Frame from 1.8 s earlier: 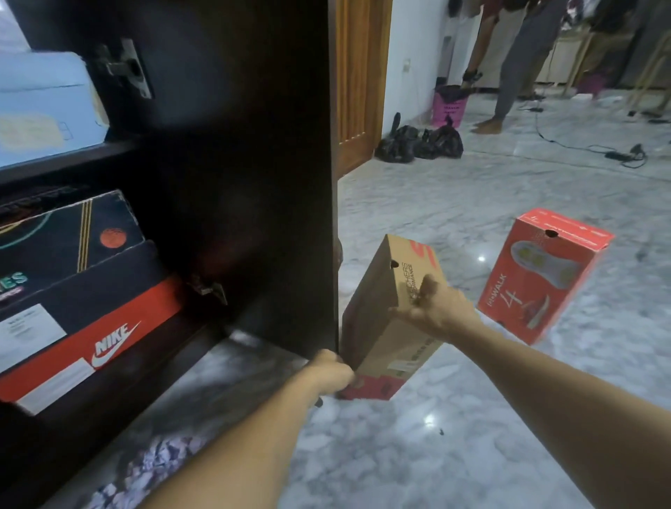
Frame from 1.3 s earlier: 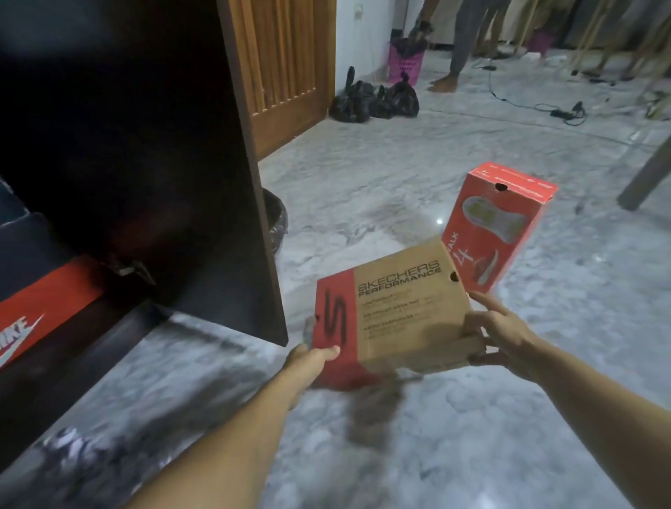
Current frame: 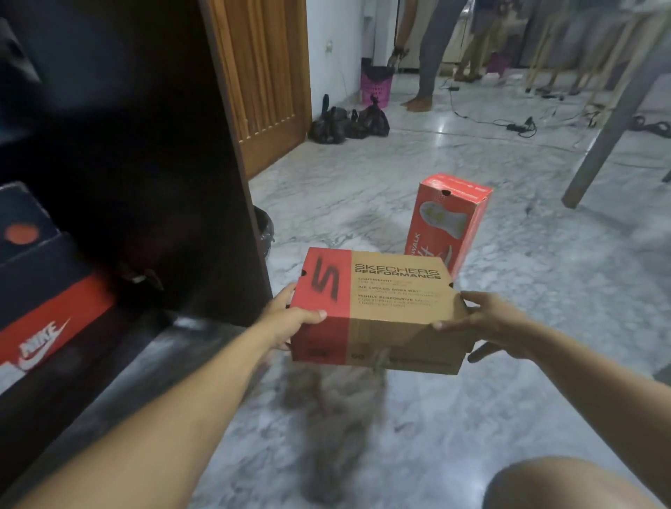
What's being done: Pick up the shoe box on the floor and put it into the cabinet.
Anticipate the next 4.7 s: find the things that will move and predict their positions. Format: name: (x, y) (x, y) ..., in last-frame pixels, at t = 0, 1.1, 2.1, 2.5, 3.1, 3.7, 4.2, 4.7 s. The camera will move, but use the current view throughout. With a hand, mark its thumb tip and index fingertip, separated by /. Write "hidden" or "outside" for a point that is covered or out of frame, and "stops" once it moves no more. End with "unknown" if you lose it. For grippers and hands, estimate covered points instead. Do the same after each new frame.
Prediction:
brown and red Skechers shoe box: (377, 310) (135, 273) hidden hidden hidden hidden hidden hidden
left hand: (330, 315)/(317, 286) outside/(8, 196) unknown
right hand: (433, 331)/(445, 302) (356, 261)/(400, 154) unknown

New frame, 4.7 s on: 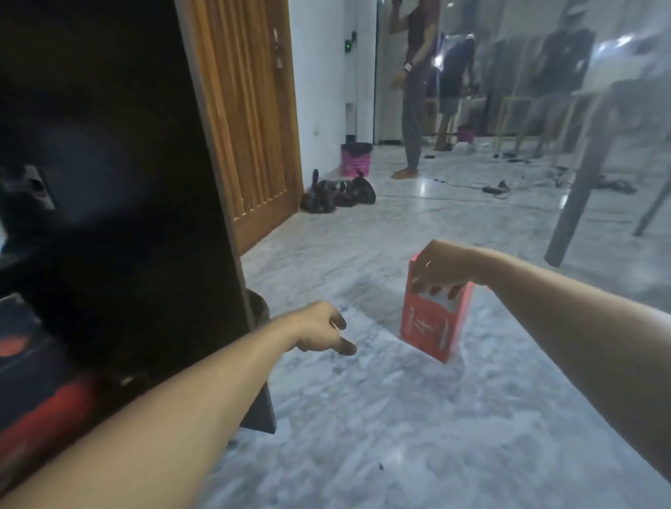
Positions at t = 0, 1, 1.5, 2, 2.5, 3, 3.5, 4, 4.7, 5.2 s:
red GoWalk 4 shoe box: (435, 312) (439, 301) (441, 327) (455, 366) (440, 378) (427, 362) (364, 328) outside hidden hidden
left hand: (359, 348)/(343, 324) (417, 343)/(406, 329) (415, 371)/(405, 361) (417, 372)/(405, 360) (411, 400)/(400, 374) (384, 374)/(371, 349) (260, 345)/(243, 310) unknown
right hand: (413, 285)/(419, 281) (455, 293)/(462, 281) (452, 297)/(459, 286) (506, 339)/(509, 344) (474, 397)/(490, 374) (480, 375)/(494, 343) (491, 373)/(473, 278) outside/(103, 118) unknown

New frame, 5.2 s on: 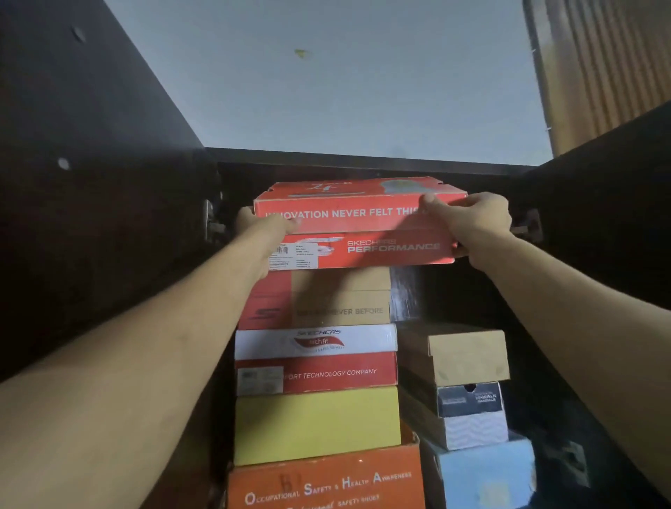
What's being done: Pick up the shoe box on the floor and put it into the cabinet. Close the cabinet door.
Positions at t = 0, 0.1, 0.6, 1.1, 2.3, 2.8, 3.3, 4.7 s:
red GoWalk 4 shoe box: (359, 222) (348, 222) (320, 232) (315, 232) stops
dark wooden cabinet door: (613, 273) (613, 273) (613, 273) (613, 273) (613, 273) outside outside (501, 481)
left hand: (302, 222)/(276, 215) (294, 223)/(272, 213) (279, 247)/(258, 226) (285, 290)/(259, 231) outside outside outside outside
right hand: (418, 193)/(440, 206) (405, 194)/(426, 202) (381, 228)/(388, 223) (383, 256)/(382, 251) outside outside outside outside/(487, 477)

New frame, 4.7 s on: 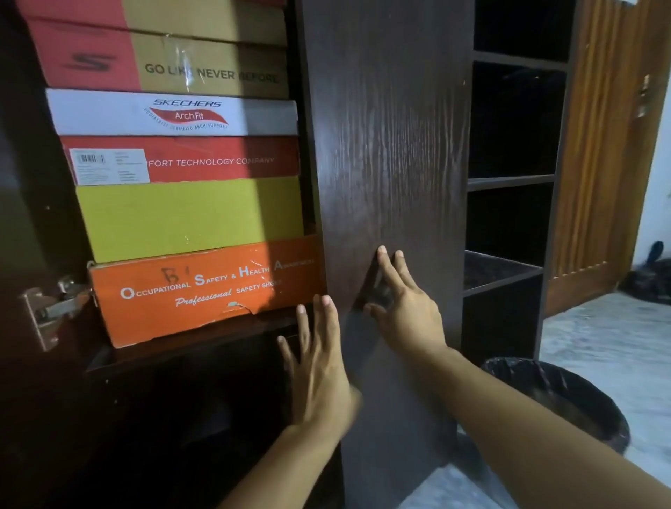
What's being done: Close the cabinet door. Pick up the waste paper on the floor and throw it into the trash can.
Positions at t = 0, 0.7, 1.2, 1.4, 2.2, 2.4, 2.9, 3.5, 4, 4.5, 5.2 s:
dark wooden cabinet door: (393, 226) (381, 198) (380, 184) stops
dark wooden cabinet door: (21, 252) (21, 252) (21, 252) (21, 252) outside outside (182, 215) (197, 210) (190, 200) (185, 217) (257, 411)
left hand: (349, 376)/(321, 297) (345, 347)/(307, 279) (309, 354)/(269, 281) (244, 362)/(196, 267) unknown
right hand: (367, 304)/(384, 243) (373, 324)/(362, 258) (340, 294)/(328, 256) (275, 268)/(271, 224) unknown

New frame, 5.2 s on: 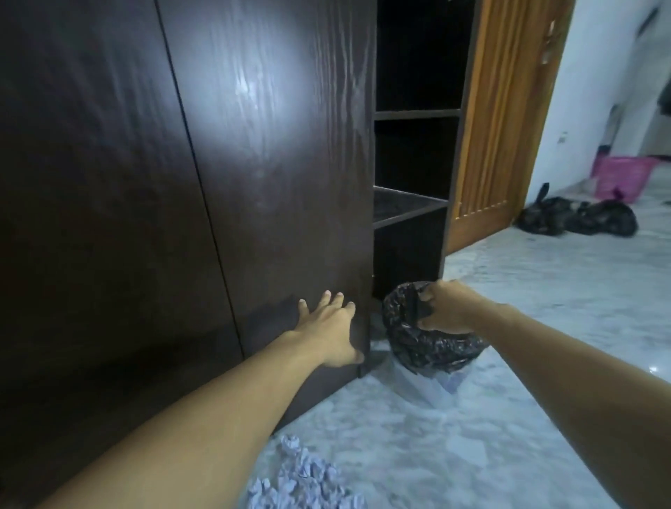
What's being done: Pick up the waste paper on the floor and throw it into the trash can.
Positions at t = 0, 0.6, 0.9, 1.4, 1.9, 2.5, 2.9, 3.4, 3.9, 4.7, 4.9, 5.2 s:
trash can with black liner: (432, 336) (439, 329) (436, 344) (436, 383) stops
handful of crumpled paper: hidden hidden hidden hidden hidden (277, 501) outside outside (297, 456) hidden hidden hidden
handful of crumpled paper: hidden hidden outside outside outside outside outside outside (354, 475) hidden hidden hidden
left hand: (364, 356)/(350, 298) (413, 384)/(404, 338) (397, 381)/(393, 332) (379, 424)/(385, 375) (328, 506)/(301, 448) outside outside/(292, 499) outside (293, 466)/(296, 446) (414, 361)/(395, 332) (366, 373)/(351, 357) (308, 483)/(275, 460)
right hand: (418, 324)/(422, 309) (450, 358)/(438, 336) (444, 372)/(433, 350) (450, 452)/(433, 416) (368, 483)/(359, 467) outside/(328, 486) outside outside (354, 492)/(342, 465) (461, 390)/(461, 356) (445, 397)/(445, 370) (356, 470)/(354, 450)

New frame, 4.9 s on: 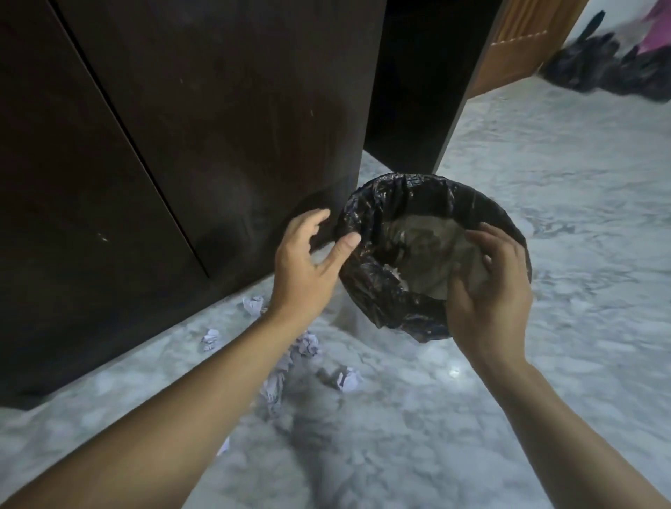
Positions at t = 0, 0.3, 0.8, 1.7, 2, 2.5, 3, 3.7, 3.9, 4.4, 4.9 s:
handful of crumpled paper: (276, 383) (276, 383) (276, 383) (219, 351) (213, 358) (239, 294) (390, 242) hidden hidden hidden hidden
handful of crumpled paper: (307, 344) (307, 344) (307, 344) (300, 340) (315, 347) (348, 299) (462, 260) hidden hidden hidden hidden
crumpled paper ball: hidden hidden hidden (230, 425) (230, 425) (230, 425) (230, 425) (230, 425) (230, 425) (268, 367) (237, 324)
left hand: (352, 234)/(330, 211) (268, 352)/(228, 325) (283, 413)/(223, 371) (251, 366)/(239, 344) (239, 372)/(238, 364) (280, 297)/(274, 277) (437, 239)/(414, 187) (263, 396)/(222, 366) (277, 420)/(236, 370) (288, 395)/(291, 355) (262, 346)/(247, 326)
right hand: (460, 271)/(468, 236) (329, 349)/(328, 328) (311, 398)/(333, 344) (297, 357)/(286, 331) (317, 357)/(302, 344) (335, 305)/(334, 285) (485, 220)/(482, 218) (314, 378)/(329, 341) (315, 403)/(340, 352) (283, 416)/(317, 342) (273, 352)/(286, 302)

